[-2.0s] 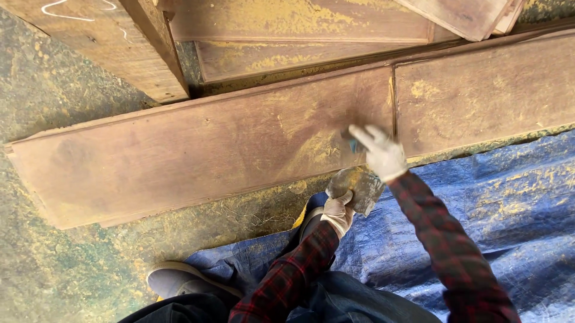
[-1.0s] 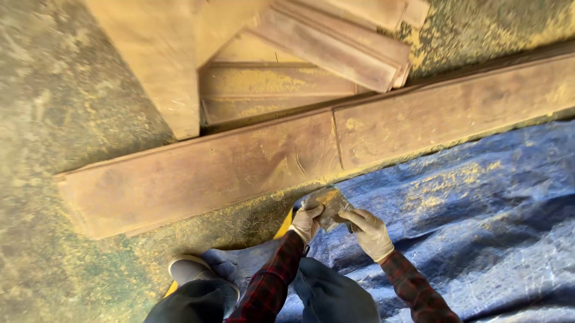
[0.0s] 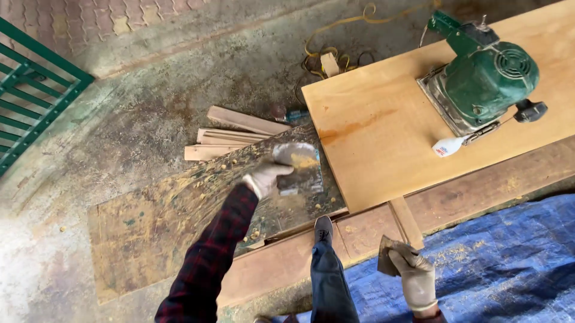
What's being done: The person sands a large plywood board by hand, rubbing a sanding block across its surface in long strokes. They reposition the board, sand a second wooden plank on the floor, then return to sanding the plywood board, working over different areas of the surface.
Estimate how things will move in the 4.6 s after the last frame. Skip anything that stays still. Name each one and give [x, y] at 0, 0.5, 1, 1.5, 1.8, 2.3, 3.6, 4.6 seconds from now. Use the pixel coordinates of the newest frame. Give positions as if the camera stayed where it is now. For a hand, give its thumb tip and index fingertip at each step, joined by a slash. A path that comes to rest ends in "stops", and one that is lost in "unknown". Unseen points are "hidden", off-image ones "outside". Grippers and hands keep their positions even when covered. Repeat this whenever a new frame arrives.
small blue-gray scraper: [389, 257] [378, 225] [338, 172] [311, 172] [326, 171] [315, 170] [320, 165] [310, 177]
wide metal putty plate: [298, 169] [310, 156] [309, 145] [265, 184] [265, 182] [266, 183] [263, 185] [261, 186]
left hand: [291, 170]/[292, 166] [297, 152]/[302, 148] [296, 144]/[301, 146] [255, 179]/[255, 177] [254, 178]/[251, 177] [253, 182]/[250, 183] [249, 184]/[246, 185] [247, 187]/[245, 186]
right hand: [392, 258]/[393, 249] [382, 224]/[382, 216] [343, 176]/[340, 160] [323, 178]/[316, 158] [334, 177]/[325, 157] [327, 168]/[317, 153] [331, 173]/[327, 150] [324, 178]/[312, 162]

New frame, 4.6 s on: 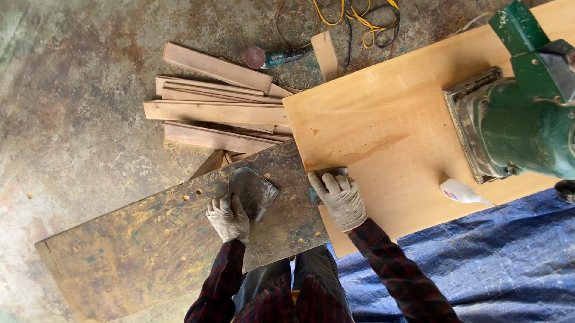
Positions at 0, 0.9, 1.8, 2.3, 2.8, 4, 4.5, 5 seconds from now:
small blue-gray scraper: [317, 188] [374, 160] [392, 150] [402, 144] [401, 141] [353, 160] [355, 152] [325, 159]
wide metal putty plate: [252, 193] [325, 200] [376, 221] [378, 220] [385, 211] [363, 213] [374, 217] [371, 225]
left hand: [235, 197]/[232, 197] [307, 225]/[323, 207] [369, 246]/[382, 225] [370, 247]/[383, 226] [381, 235]/[390, 216] [355, 239]/[370, 215] [366, 242]/[383, 218] [368, 241]/[384, 218]
right hand: [333, 186]/[319, 170] [377, 168]/[370, 148] [400, 158]/[394, 137] [399, 152]/[400, 131] [409, 147]/[409, 131] [368, 163]/[360, 147] [366, 159]/[352, 145] [337, 162]/[325, 148]

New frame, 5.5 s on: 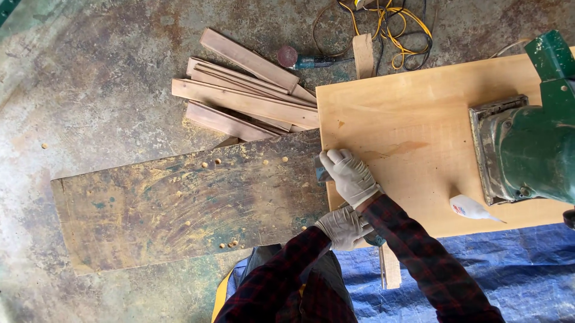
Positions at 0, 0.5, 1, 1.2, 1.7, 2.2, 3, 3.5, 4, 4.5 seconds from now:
small blue-gray scraper: [323, 170] [326, 174] [331, 168] [330, 171] [359, 169] [413, 150] [387, 158] [390, 168] [396, 161] [390, 156]
wide metal putty plate: [367, 230] [375, 209] [380, 207] [353, 227] [365, 220] [362, 216] [361, 217] [362, 218] [364, 218] [367, 218]
left hand: [364, 236]/[382, 218] [364, 234]/[378, 218] [361, 233]/[362, 222] [354, 237]/[368, 217] [358, 237]/[377, 215] [355, 243]/[369, 218] [354, 243]/[370, 218] [358, 244]/[370, 219] stops
right hand: [339, 164]/[329, 150] [346, 175]/[333, 156] [342, 176]/[336, 154] [347, 177]/[339, 156] [365, 181]/[361, 157] [402, 160]/[408, 140] [396, 164]/[389, 145] [389, 177]/[381, 158] [402, 171]/[399, 150] [394, 166]/[387, 148]

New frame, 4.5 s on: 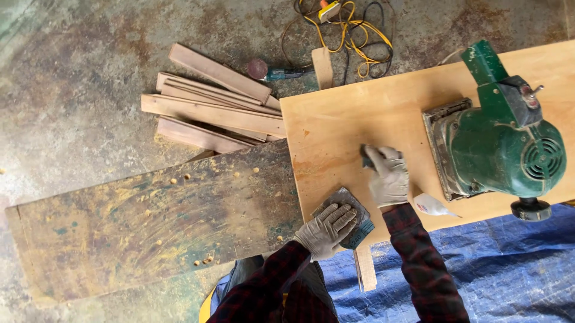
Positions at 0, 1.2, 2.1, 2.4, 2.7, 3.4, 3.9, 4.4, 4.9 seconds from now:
small blue-gray scraper: [367, 157] [341, 175] [331, 182] [316, 186] [307, 184] [365, 164] [346, 184] [345, 171] [385, 160]
wide metal putty plate: [347, 217] [353, 221] [346, 227] [345, 233] [344, 234] [348, 218] [344, 223] [342, 218] [344, 215]
right hand: [372, 166]/[365, 149] [349, 177]/[336, 163] [345, 185]/[334, 168] [329, 190]/[318, 174] [317, 181]/[304, 168] [371, 169]/[363, 152] [358, 183]/[342, 171] [354, 176]/[346, 162] [379, 170]/[376, 156]

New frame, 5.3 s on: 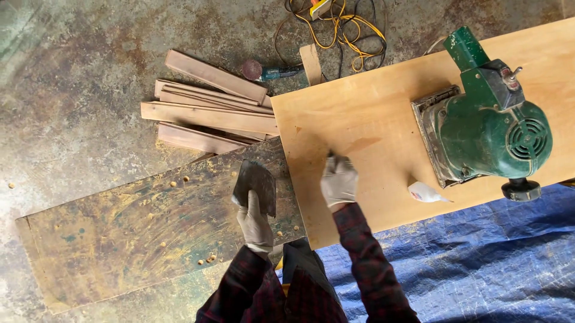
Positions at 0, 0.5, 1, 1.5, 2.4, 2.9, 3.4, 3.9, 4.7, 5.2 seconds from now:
small blue-gray scraper: [332, 160] [313, 156] [332, 166] [351, 176] [336, 159] [309, 183] [332, 176] [338, 163] [395, 94] [337, 128]
wide metal putty plate: [255, 188] [254, 196] [334, 235] [354, 231] [347, 232] [342, 233] [337, 230] [341, 224] [270, 232] [292, 243]
left hand: [251, 195]/[254, 182] [247, 203]/[251, 195] [333, 257]/[343, 233] [349, 246]/[364, 230] [343, 246]/[362, 228] [338, 246]/[354, 227] [332, 246]/[350, 224] [336, 242]/[355, 222] [274, 236]/[271, 221] [290, 243]/[288, 231]
right hand: [337, 158]/[341, 154] [322, 158]/[323, 157] [331, 176]/[335, 161] [359, 182]/[352, 160] [342, 171]/[337, 150] [312, 181]/[304, 169] [370, 163]/[361, 152] [358, 165]/[353, 148] [396, 108]/[393, 99] [349, 134]/[338, 123]

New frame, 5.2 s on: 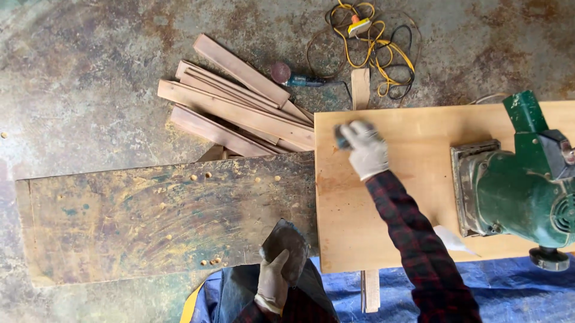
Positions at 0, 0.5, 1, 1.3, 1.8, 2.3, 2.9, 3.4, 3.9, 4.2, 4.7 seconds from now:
small blue-gray scraper: [343, 136] [340, 157] [350, 219] [388, 168] [433, 169] [405, 190] [320, 200] [342, 188] [317, 234] [329, 233] [327, 231]
wide metal putty plate: [286, 249] [278, 243] [284, 245] [283, 245] [296, 242] [295, 263] [267, 258] [237, 282] [278, 263] [274, 261] [318, 240]
left hand: [284, 250]/[283, 237] [279, 245]/[279, 235] [285, 248]/[287, 240] [282, 249]/[283, 243] [298, 245]/[302, 237] [297, 259]/[302, 255] [268, 262]/[274, 252] [228, 280]/[235, 267] [269, 253]/[275, 248] [272, 257]/[274, 247] [313, 233]/[315, 228]
right hand: [354, 144]/[345, 132] [354, 164]/[344, 148] [372, 215]/[362, 195] [396, 178]/[391, 159] [422, 175]/[424, 163] [407, 201]/[411, 184] [338, 200]/[329, 184] [342, 180]/[343, 174] [313, 225]/[313, 219] [321, 227]/[315, 221] [326, 223]/[323, 217]

